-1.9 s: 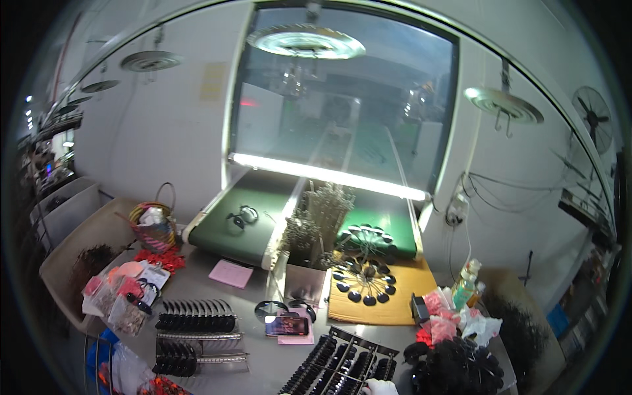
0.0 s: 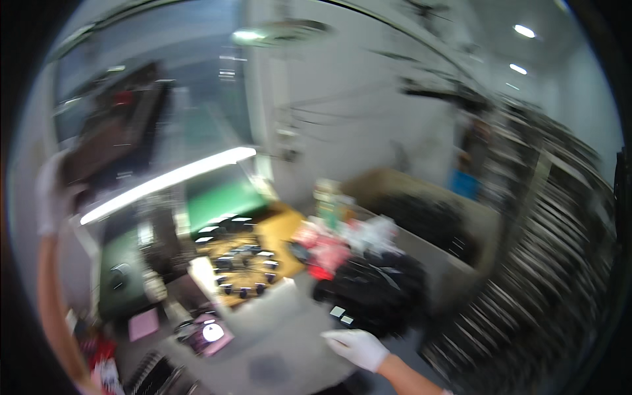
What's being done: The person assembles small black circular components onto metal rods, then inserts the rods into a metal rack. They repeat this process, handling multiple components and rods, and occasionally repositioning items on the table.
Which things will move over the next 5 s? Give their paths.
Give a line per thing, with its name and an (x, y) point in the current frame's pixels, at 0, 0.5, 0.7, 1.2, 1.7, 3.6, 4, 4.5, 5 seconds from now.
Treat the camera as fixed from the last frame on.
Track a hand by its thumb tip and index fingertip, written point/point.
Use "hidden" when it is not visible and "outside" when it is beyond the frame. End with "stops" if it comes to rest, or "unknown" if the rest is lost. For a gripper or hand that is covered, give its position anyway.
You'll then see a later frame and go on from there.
metal rack full of black lenses: (117, 126) (132, 123) (140, 121) (166, 116) stops
metal rack with four slotted rails: hidden hidden hidden (524, 297) (273, 330) (283, 360) stops
spoked wheel of black lenses: (227, 237) (227, 237) (227, 237) (227, 237) (227, 237) (227, 237) (227, 237) (241, 248) (235, 341)
right hand: (333, 342)/(329, 335) (543, 273)/(541, 269) (571, 243)/(561, 241) (582, 257)/(570, 285) (300, 373)/(296, 361) (257, 332)/(253, 331) (251, 260)/(255, 263) (253, 250)/(256, 251) (261, 344)/(264, 339)

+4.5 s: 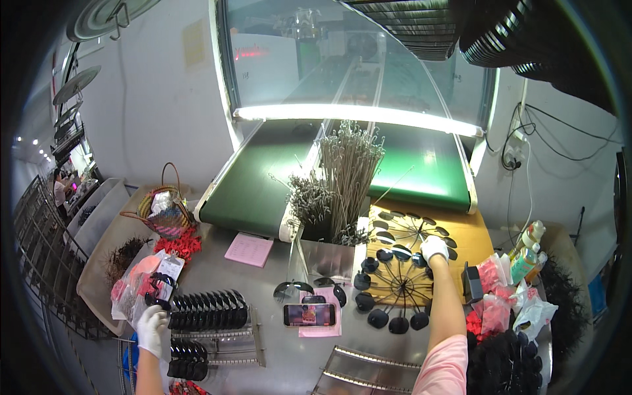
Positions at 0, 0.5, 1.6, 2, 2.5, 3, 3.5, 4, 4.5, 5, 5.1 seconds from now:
spoked wheel of black lenses: (413, 235) (349, 374) (262, 355) (216, 353) (282, 374) (257, 389) (288, 371) (245, 355) (236, 362) (221, 357) (226, 348)
spoked wheel of black lenses: (398, 286) (398, 286) (393, 290) (399, 275) (321, 348) (277, 380) (295, 370) (252, 352) (242, 359) (225, 355) (231, 349)
left hand: (159, 315)/(160, 308) (354, 380)/(360, 349) (299, 374)/(299, 333) (231, 361)/(240, 327) (294, 384)/(303, 342) outside/(295, 360) (277, 380)/(288, 336) (263, 378)/(276, 337) (253, 388)/(265, 349) (240, 386)/(249, 346) (241, 379)/(248, 336)
right hand: (423, 245)/(425, 248) (371, 386)/(379, 381) (410, 277)/(419, 265) (413, 270)/(414, 267) (370, 367)/(364, 365) (306, 386)/(303, 381) (321, 365)/(316, 358) (347, 382)/(340, 369) (339, 394)/(334, 383) outside/(327, 390) outside/(329, 389)

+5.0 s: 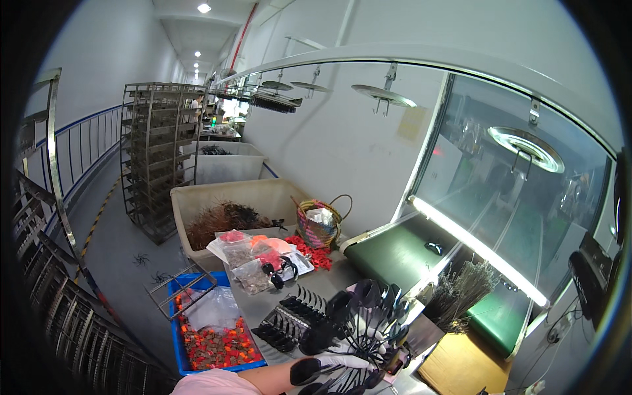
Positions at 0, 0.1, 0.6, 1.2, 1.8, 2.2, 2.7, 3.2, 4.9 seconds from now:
spoked wheel of black lenses: (357, 346) (369, 342) (418, 352) (411, 382) (408, 381) (415, 362) (418, 365) (433, 361) (409, 374)
spoked wheel of black lenses: (362, 346) (373, 344) (421, 355) (413, 384) (409, 383) (417, 364) (420, 367) (434, 363) (410, 377)
left hand: (368, 367)/(382, 348) (378, 362)/(392, 342) (413, 370)/(431, 355) outside outside/(433, 394) (405, 383)/(425, 376) (403, 374)/(435, 362) (412, 386)/(445, 359) outside/(423, 367)

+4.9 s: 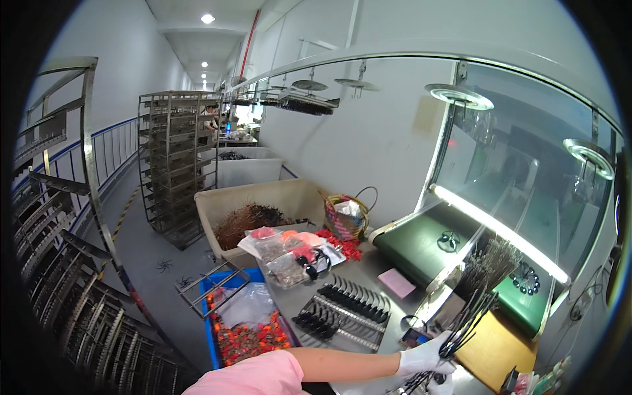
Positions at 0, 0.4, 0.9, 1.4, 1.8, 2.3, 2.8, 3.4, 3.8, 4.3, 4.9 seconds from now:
spoked wheel of black lenses: (449, 348) (452, 378) (465, 365) (462, 365) (452, 394) outside (452, 394) outside (496, 294) hidden hidden
spoked wheel of black lenses: (451, 350) (454, 381) (467, 366) (464, 366) outside outside outside outside (496, 296) hidden hidden
left hand: (454, 371)/(462, 340) outside/(462, 362) (456, 387)/outside (461, 379)/outside (451, 388)/outside (442, 387)/(476, 386) (441, 391)/(479, 371) outside/(463, 366) (497, 305)/(512, 298) (420, 347)/(422, 339) (416, 355)/(423, 333)

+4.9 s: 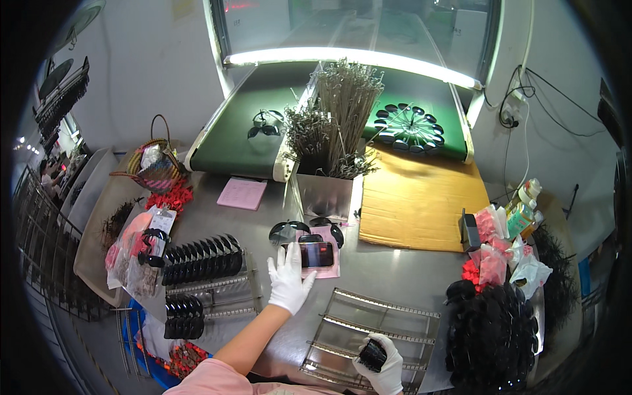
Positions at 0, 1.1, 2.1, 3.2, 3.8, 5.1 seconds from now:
stack of black lenses: (372, 355) (345, 357) (357, 298) (363, 308) (359, 310) (364, 310)
left hand: (315, 275)/(301, 246) (342, 371)/(347, 369) (344, 354)/(353, 345) (339, 343)/(358, 317) (315, 158)/(313, 139) (223, 64)/(232, 63)
right hand: (355, 359)/(371, 336) (338, 371)/(347, 339) (366, 315)/(361, 297) (387, 328)/(405, 303) (395, 339)/(397, 318) (407, 341)/(411, 320)

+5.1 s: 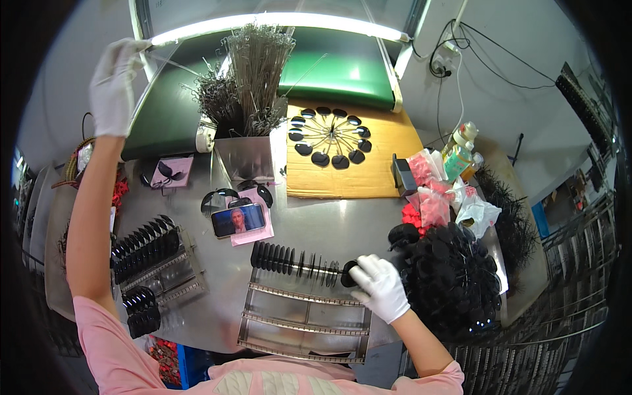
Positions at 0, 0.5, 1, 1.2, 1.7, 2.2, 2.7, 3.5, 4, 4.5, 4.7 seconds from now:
metal rack with four slotted rails: (309, 306) (309, 306) (309, 306) (309, 306) (312, 298) (329, 317) (330, 318) (324, 315) (306, 295) stops
stack of black lenses: (304, 266) (307, 265) (308, 265) (307, 265) (324, 251) (339, 272) (339, 272) (331, 270) (311, 251) (311, 261) (305, 263)
thin metal rod: (178, 66) (153, 134) (142, 200) (148, 225) (226, 255) (250, 244) (246, 255) (305, 279) hidden hidden hidden
left hand: (131, 45)/(141, 43) (27, 174)/(37, 153) (52, 193)/(61, 178) (80, 204)/(89, 197) (205, 236)/(209, 240) (236, 221)/(241, 224) (237, 244)/(240, 245) (253, 256)/(259, 264) (252, 259)/(246, 248) (249, 271)/(249, 257) (249, 272)/(249, 259)
right hand: (356, 293)/(354, 269) (362, 292)/(358, 270) (356, 291)/(351, 264) (349, 303)/(348, 278) (324, 359)/(344, 354) (341, 382)/(361, 380) (348, 381)/(368, 379) (339, 381)/(355, 376) (331, 317)/(335, 313) (341, 172)/(348, 174) (333, 160)/(339, 156)

